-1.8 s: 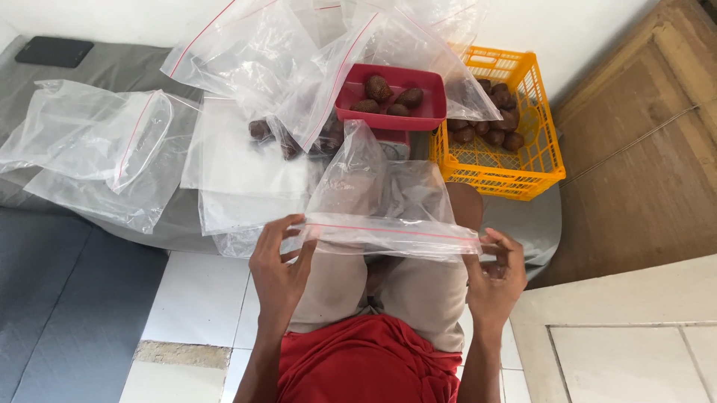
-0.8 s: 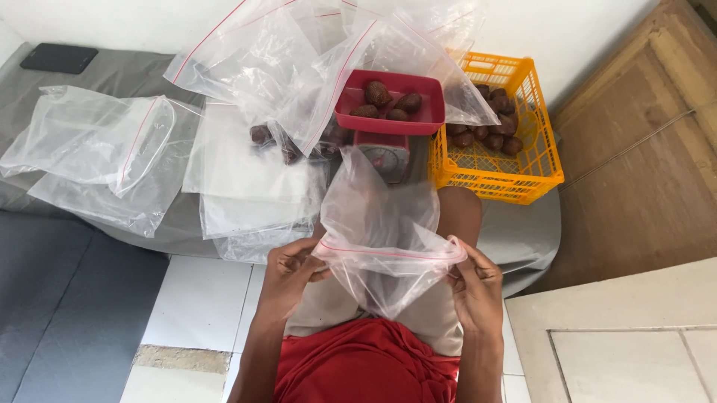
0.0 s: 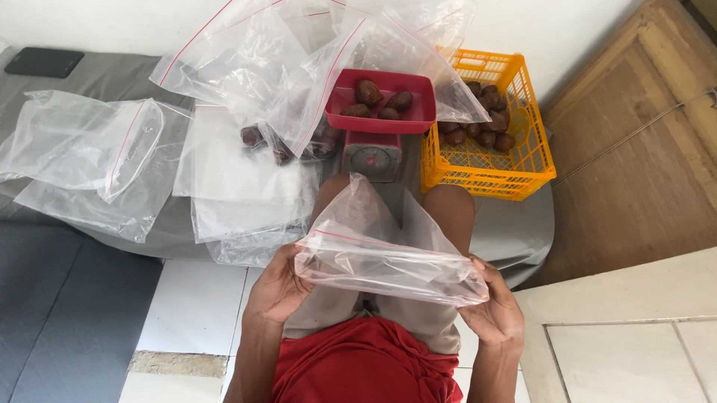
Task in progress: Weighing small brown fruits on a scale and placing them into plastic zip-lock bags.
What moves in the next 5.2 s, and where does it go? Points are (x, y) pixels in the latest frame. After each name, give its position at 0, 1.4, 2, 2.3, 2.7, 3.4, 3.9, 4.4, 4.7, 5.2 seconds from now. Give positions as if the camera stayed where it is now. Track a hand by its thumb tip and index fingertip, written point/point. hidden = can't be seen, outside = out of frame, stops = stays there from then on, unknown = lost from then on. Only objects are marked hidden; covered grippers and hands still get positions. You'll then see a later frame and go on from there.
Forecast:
clear zip-lock bag: (388, 252) (389, 211) (385, 232) (380, 245) (380, 254) (386, 231) (383, 214) (382, 225) (375, 240) (382, 269)
left hand: (299, 246)/(307, 244) (318, 244)/(307, 224) (316, 250)/(325, 242) (308, 254)/(322, 244) (300, 252)/(297, 263) (316, 264)/(313, 240) (316, 246)/(301, 230) (316, 252)/(322, 241) (306, 249)/(316, 245) (297, 250)/(309, 250)
right hand: (475, 266)/(473, 271) (464, 248)/(474, 235) (451, 256)/(446, 238) (452, 267)/(436, 257) (464, 277)/(461, 296) (463, 263)/(468, 257) (458, 245)/(471, 232) (453, 248)/(453, 234) (448, 259)/(438, 246) (466, 272)/(455, 262)

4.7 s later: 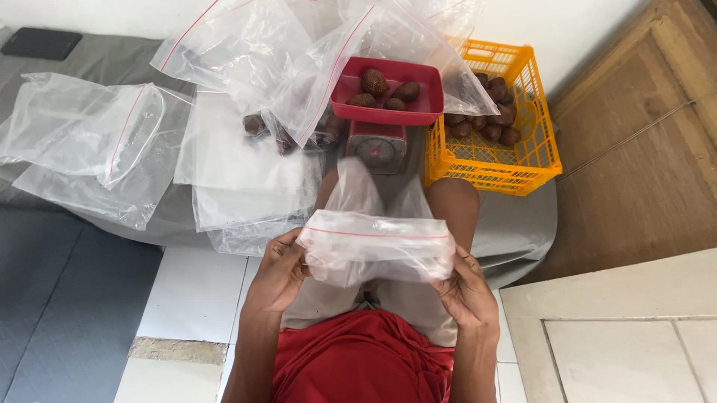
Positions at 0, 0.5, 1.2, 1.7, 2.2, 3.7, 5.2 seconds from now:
clear zip-lock bag: (379, 233) (385, 262) (374, 236) (378, 201) (383, 222) (370, 246) (377, 234)
left hand: (309, 240)/(319, 236) (300, 241)/(312, 242) (313, 281)/(305, 257) (307, 230)/(284, 215) (316, 234)/(316, 221) (297, 245)/(290, 261) (336, 280)/(330, 224)
right hand: (452, 253)/(442, 240) (470, 267)/(459, 257) (436, 277)/(453, 276) (462, 240)/(481, 235) (453, 240)/(462, 224) (427, 266)/(433, 273) (406, 274)/(430, 228)

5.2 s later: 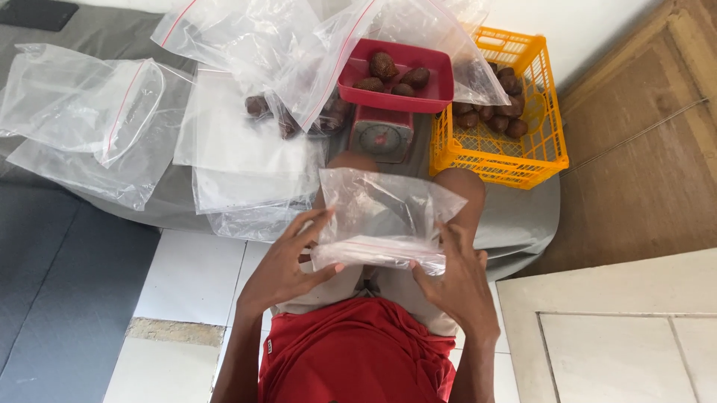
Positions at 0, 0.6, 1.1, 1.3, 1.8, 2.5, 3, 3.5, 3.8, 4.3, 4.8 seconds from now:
clear zip-lock bag: (383, 222) (393, 209) (391, 195) (393, 197) (389, 218) (388, 261) (373, 241) (387, 232) (395, 235) (393, 231) (390, 207)
left hand: (341, 267)/(335, 210) (330, 236)/(313, 182) (331, 221)/(318, 199) (332, 222)/(322, 200) (334, 227)/(340, 214) (311, 221)/(319, 235) (313, 228)/(293, 253) (317, 232)/(312, 211) (326, 241)/(341, 218) (327, 253)/(324, 202) (323, 222)/(307, 186)
right hand: (411, 263)/(436, 218) (437, 250)/(484, 197) (446, 232)/(469, 209) (448, 232)/(469, 209) (451, 236)/(448, 222) (467, 253)/(455, 259) (438, 252)/(440, 222) (441, 252)/(454, 206) (449, 258)/(473, 208) (441, 275)/(481, 205) (447, 239)/(458, 208)

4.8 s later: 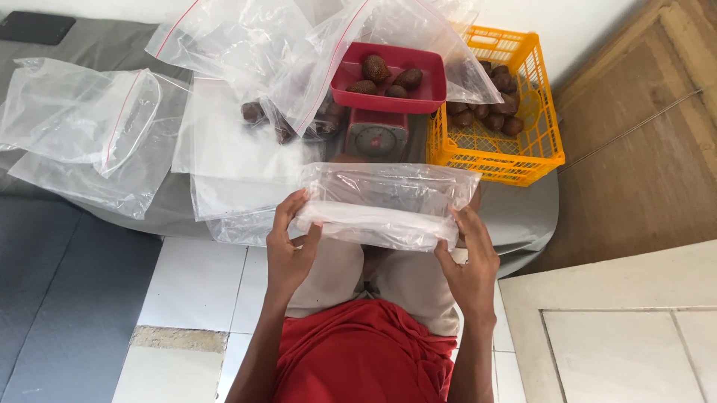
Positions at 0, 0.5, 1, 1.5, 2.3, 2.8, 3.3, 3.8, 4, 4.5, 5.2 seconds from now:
clear zip-lock bag: (384, 208) (387, 196) (379, 235) (379, 253) (362, 261) (362, 270) (370, 253) (370, 254) (359, 256) (354, 269) (357, 248)
left hand: (318, 225)/(302, 190) (318, 223)/(311, 201) (311, 229)/(318, 222) (300, 221)/(316, 225) (311, 252)/(299, 265) (320, 256)/(295, 273) (315, 244)/(311, 227) (322, 250)/(328, 218) (317, 250)/(317, 212) (320, 260)/(321, 217) (302, 253)/(295, 208)
right hand: (443, 238)/(452, 207) (459, 232)/(460, 208) (449, 238)/(447, 222) (468, 243)/(447, 240) (411, 281)/(395, 255) (404, 287)/(410, 285) (441, 244)/(429, 243) (419, 272)/(410, 259) (410, 276)/(402, 265) (405, 290)/(400, 281) (439, 242)/(423, 245)

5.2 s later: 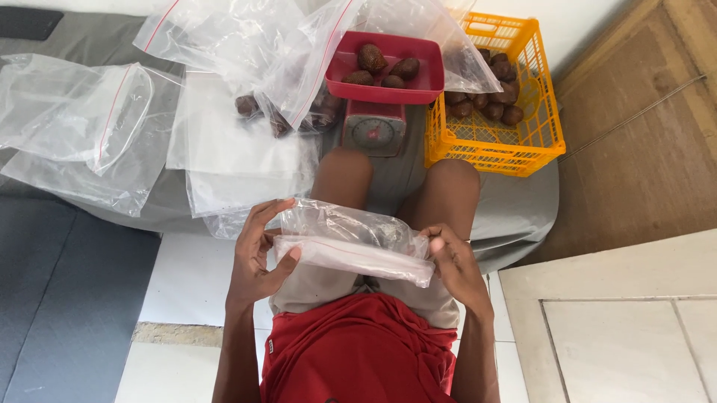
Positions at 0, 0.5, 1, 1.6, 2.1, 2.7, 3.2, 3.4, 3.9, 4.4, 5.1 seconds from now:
clear zip-lock bag: (354, 243) (379, 237) (382, 225) (390, 220) (388, 205) (403, 210) (400, 222) (399, 220) (389, 214) (389, 210) (392, 205)
large round brown fruit: (371, 58) (371, 58) (371, 58) (371, 58) (371, 58) (371, 58) (371, 58) (371, 58) (371, 55) (378, 24) (349, 204)
left hand: (297, 249)/(289, 203) (311, 246)/(299, 197) (323, 240)/(304, 187) (322, 223)/(329, 228) (330, 206)/(341, 178) (348, 223)/(348, 180) (355, 227)/(352, 186) (355, 227)/(351, 188) (345, 221)/(340, 183) (340, 224)/(333, 182) (342, 222)/(330, 175)
right hand: (437, 235)/(421, 238) (473, 218)/(460, 215) (443, 243)/(464, 206) (464, 230)/(453, 230) (443, 222)/(429, 194) (468, 168)/(459, 150) (397, 66)/(391, 48) (386, 64)/(369, 39) (376, 71)/(372, 46) (379, 44)/(375, 9) (362, 220)/(346, 198)

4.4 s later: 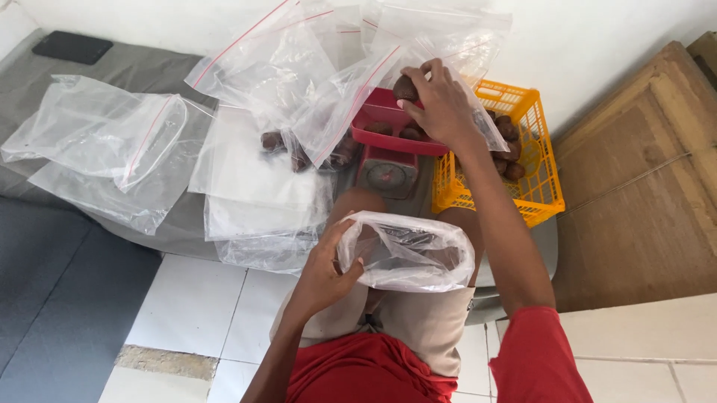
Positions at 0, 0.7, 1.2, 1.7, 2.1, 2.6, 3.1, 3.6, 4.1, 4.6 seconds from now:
clear zip-lock bag: (407, 252) (410, 248) (406, 249) (402, 249) (393, 242) (392, 244) (380, 245) (364, 236) stops
large round brown fruit: (407, 88) (370, 244) (366, 246) (362, 246) (356, 240) (356, 242) (352, 241) (333, 236) stops
oblong brown fruit: (379, 129) (379, 129) (379, 129) (379, 129) (381, 127) (382, 105) (379, 218) (348, 222) (350, 225) (351, 230)
left hand: (360, 262)/(357, 221) (362, 260)/(354, 215) (363, 267)/(356, 219) (359, 264)/(352, 220) (348, 260)/(339, 216) (350, 258)/(339, 215) (348, 258)/(334, 215) (331, 253)/(316, 211) (322, 252)/(308, 212) (322, 253)/(308, 211)
right hand: (405, 104)/(405, 76) (381, 260)/(368, 237) (404, 207)/(405, 191) (399, 123)/(400, 116) (382, 134)/(381, 121) (380, 111)/(393, 102) (381, 229)/(394, 221) (355, 239)/(359, 219) (412, 163)/(410, 155) (404, 133)/(419, 131)

